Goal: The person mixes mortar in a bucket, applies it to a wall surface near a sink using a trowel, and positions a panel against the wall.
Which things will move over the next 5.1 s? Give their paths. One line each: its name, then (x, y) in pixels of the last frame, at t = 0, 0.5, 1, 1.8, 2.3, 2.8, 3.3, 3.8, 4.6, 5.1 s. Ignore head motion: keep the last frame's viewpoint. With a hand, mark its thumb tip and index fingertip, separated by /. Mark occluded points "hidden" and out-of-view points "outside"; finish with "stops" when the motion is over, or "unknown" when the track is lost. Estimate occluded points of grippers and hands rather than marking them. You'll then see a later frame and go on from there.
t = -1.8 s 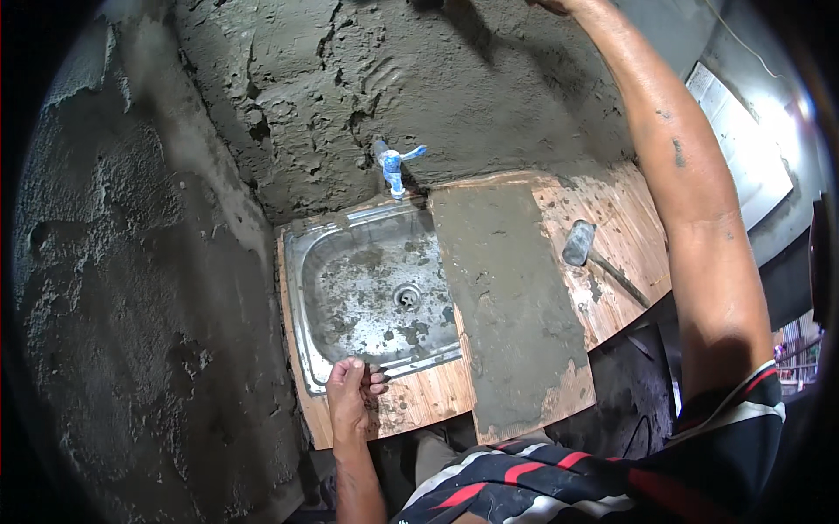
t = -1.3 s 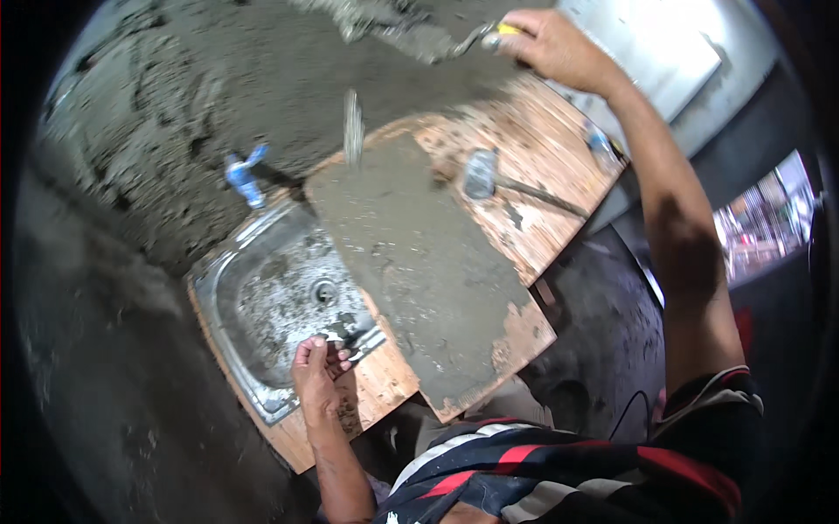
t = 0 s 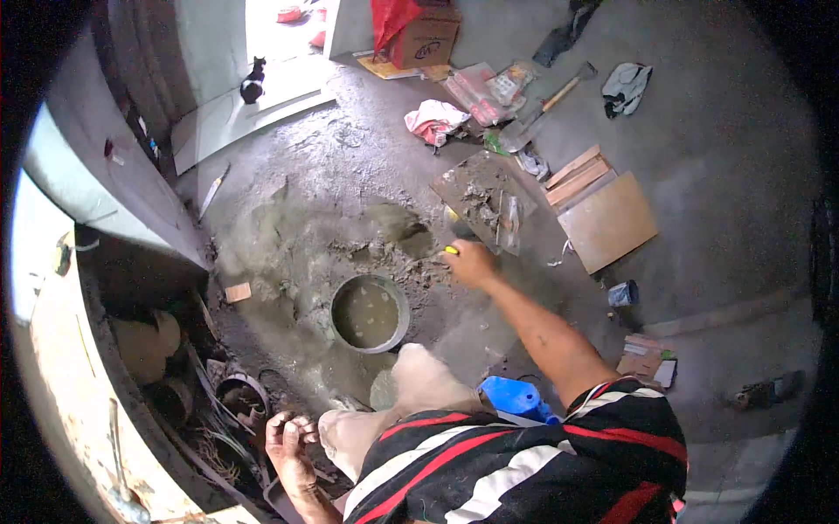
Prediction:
pointed trowel with yellow handle: (425, 244) (502, 194) (500, 201) (440, 172) (185, 494) outside hidden hidden hidden hidden
left hand: (290, 425)/(287, 416) (325, 406)/(326, 410) (366, 398)/(364, 406) (401, 444)/(395, 452) (407, 516)/(408, 515) (424, 517)/(425, 516) (437, 473)/(435, 467) (435, 492)/(437, 489) (431, 489)/(434, 487) (427, 499)/(430, 494)
right hand: (439, 258)/(451, 254) (507, 201)/(515, 201) (504, 205)/(510, 205) (431, 193)/(434, 189) (225, 479)/(215, 465) outside unknown

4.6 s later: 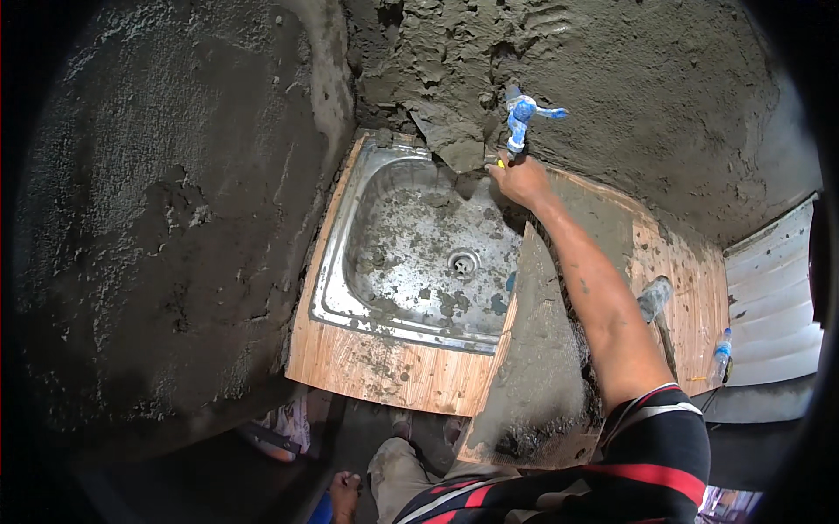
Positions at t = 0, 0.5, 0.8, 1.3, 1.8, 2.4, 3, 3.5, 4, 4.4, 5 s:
pointed trowel with yellow handle: (460, 148) (476, 148) (480, 148) (492, 150) (543, 162) (635, 226) outside outside outside outside outside
left hand: (355, 477)/(351, 476) (356, 475)/(352, 473) (359, 473)/(355, 472) (360, 469)/(356, 468) (368, 465)/(362, 464) (364, 434)/(361, 433) (383, 418)/(380, 418) (457, 451)/(452, 451) (465, 478)/(464, 475) outside/(434, 522) (388, 513)/(377, 507)
right hand: (491, 168)/(507, 171) (509, 170)/(525, 170) (520, 171)/(528, 166) (529, 170)/(539, 169) (573, 181)/(581, 180) (657, 265)/(662, 265) outside outside outside outside outside

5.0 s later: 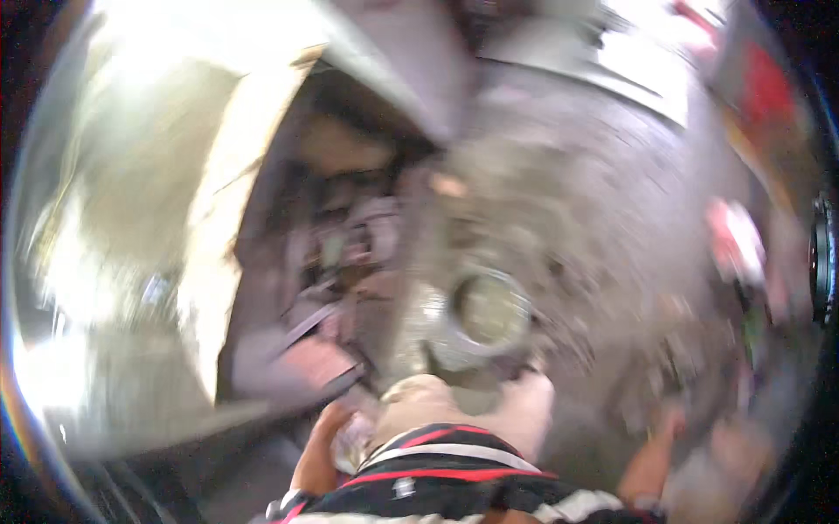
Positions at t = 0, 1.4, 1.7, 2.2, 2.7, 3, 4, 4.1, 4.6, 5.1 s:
pointed trowel with yellow handle: (679, 373) (199, 348) (203, 345) (204, 322) (206, 306) (206, 302) (197, 299) (196, 297) (195, 296) (198, 306)
left hand: (354, 411)/(347, 415) (382, 439)/(388, 442) (377, 436)/(383, 438) (351, 433)/(355, 435) (359, 430)/(362, 434) (354, 429)/(359, 430) (202, 328)/(202, 324) (201, 326)/(201, 323) (205, 335)/(204, 333) (215, 346)/(217, 344)
right hand: (657, 397)/(667, 397) (205, 343)/(211, 336) (205, 343)/(209, 336) (207, 314)/(210, 312) (206, 296)/(209, 295) (206, 291)/(209, 289) (196, 286)/(200, 281) (196, 286)/(199, 279) (194, 284)/(197, 279) (196, 293)/(197, 286)

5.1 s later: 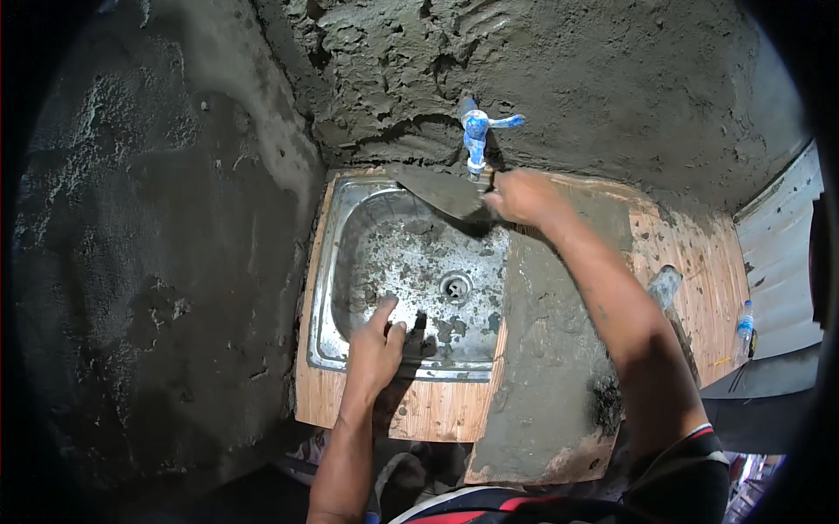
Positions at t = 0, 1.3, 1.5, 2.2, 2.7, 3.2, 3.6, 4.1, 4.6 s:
pointed trowel with yellow handle: (451, 195) (470, 169) (475, 171) (500, 184) (453, 188) (467, 172) (502, 166) (598, 156) (741, 466)
left hand: (399, 324)/(393, 304) (368, 375)/(361, 354) unknown
right hand: (491, 199)/(502, 191) (513, 180)/(529, 172) (518, 179)/(536, 173) (536, 190)/(553, 181) (490, 192)/(511, 188) (506, 176)/(520, 171) (538, 167)/(554, 161) (635, 185)/(649, 182) (722, 505)/(729, 508)

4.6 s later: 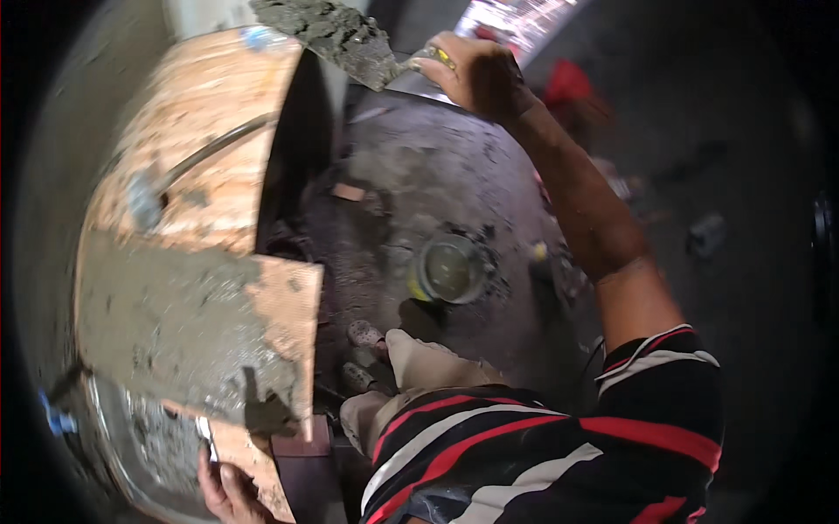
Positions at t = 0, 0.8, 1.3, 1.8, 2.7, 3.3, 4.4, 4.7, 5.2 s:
pointed trowel with yellow handle: (357, 50) (615, 222) (586, 251) (554, 274) hidden hidden hidden hidden hidden
left hand: (223, 468)/(203, 445) (413, 332)/(405, 341) (429, 378)/(428, 387) (430, 393)/(423, 397) (397, 460)/(400, 456) (423, 442)/(426, 437) (413, 444)/(413, 439) (408, 443)/(409, 438) (377, 460)/(381, 457)
right hand: (419, 68)/(435, 52) (618, 240)/(617, 242) (582, 258)/(576, 264) (545, 215)/(538, 217) unknown

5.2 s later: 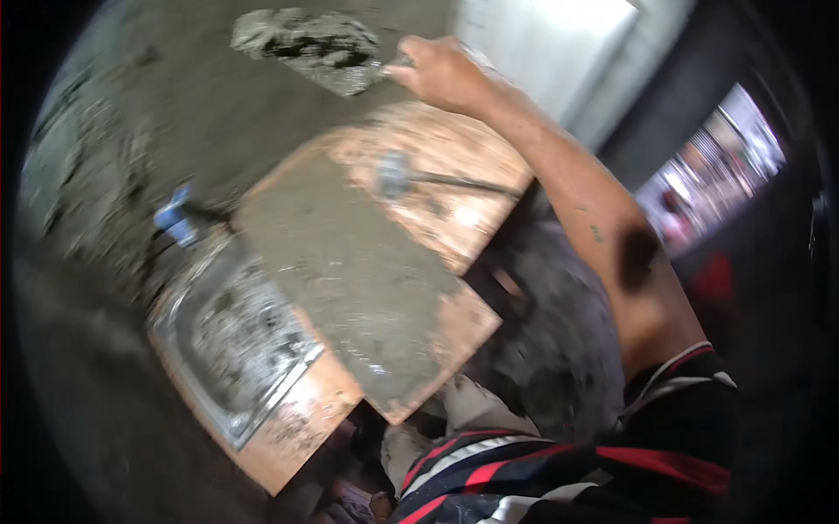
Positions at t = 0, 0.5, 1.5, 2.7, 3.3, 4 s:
pointed trowel with yellow handle: (338, 60) (698, 296) (648, 436) (106, 210) (51, 236) (82, 156)
left hand: (377, 485)/(381, 485) (384, 410)/(386, 414) (429, 488)/(425, 491) (390, 497)/(389, 497) (404, 490)/(408, 489) (395, 491)/(398, 491)
right hand: (393, 72)/(414, 61) (700, 326)/(707, 329) (651, 445)/(645, 445) (140, 215)/(170, 196) (71, 238)/(80, 218) (107, 156)/(124, 138)

